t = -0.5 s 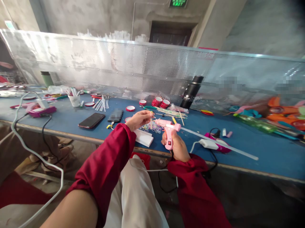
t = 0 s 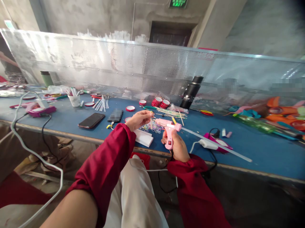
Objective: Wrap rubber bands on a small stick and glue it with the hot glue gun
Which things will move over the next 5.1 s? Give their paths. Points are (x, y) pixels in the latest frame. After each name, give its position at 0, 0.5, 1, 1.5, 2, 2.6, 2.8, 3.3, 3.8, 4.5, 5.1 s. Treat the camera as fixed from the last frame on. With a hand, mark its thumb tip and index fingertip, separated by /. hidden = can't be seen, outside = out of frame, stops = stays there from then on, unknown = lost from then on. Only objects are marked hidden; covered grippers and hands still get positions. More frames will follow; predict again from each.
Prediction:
right hand: (174, 128)/(164, 135) (173, 129)/(162, 135) (172, 129)/(164, 132) (169, 129)/(163, 132) (168, 129)/(162, 130) (168, 128)/(163, 134) (171, 127)/(164, 135) (172, 129)/(165, 136) (169, 128)/(165, 138) (172, 128)/(162, 134) (170, 129)/(164, 139)

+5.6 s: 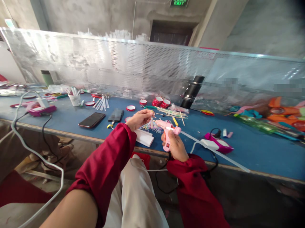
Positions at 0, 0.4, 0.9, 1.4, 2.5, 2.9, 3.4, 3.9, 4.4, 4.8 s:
right hand: (170, 130)/(165, 140) (169, 129)/(164, 142) (168, 129)/(161, 135) (169, 128)/(160, 136) (170, 130)/(163, 140) (170, 130)/(164, 142) (170, 130)/(164, 142) (169, 130)/(164, 142) (168, 130)/(161, 138) (170, 129)/(160, 137)

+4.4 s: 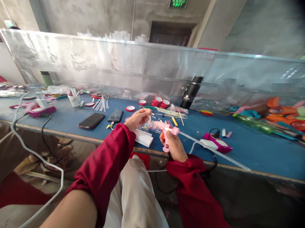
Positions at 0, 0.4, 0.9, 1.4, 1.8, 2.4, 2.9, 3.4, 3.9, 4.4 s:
right hand: (167, 130)/(160, 138) (169, 129)/(160, 137) (169, 130)/(162, 139) (170, 130)/(163, 142) (170, 130)/(164, 143) (170, 130)/(164, 143) (168, 130)/(162, 139) (169, 129)/(161, 137) stops

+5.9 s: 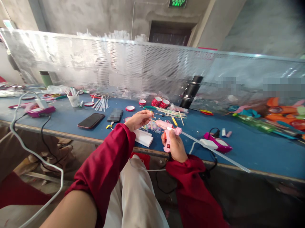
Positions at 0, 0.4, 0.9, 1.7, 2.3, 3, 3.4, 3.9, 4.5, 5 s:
small white stick: (152, 122) (152, 122) (151, 121) (151, 122) (151, 122) (151, 119) (151, 119) (150, 118) (149, 116) (148, 116)
left hand: (153, 114)/(151, 115) (154, 114)/(152, 115) (154, 114)/(151, 115) (154, 114)/(151, 115) (153, 114)/(151, 115) (153, 112)/(150, 113) (153, 113)/(151, 113) (152, 111)/(150, 113) (150, 108)/(148, 111) (149, 108)/(148, 111)

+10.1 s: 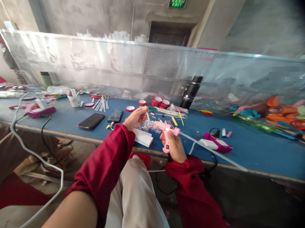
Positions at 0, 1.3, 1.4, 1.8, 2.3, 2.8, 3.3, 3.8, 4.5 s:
left hand: (148, 108)/(147, 108) (148, 107)/(147, 108) (147, 107)/(146, 108) (147, 106)/(145, 108) (150, 110)/(149, 112) stops

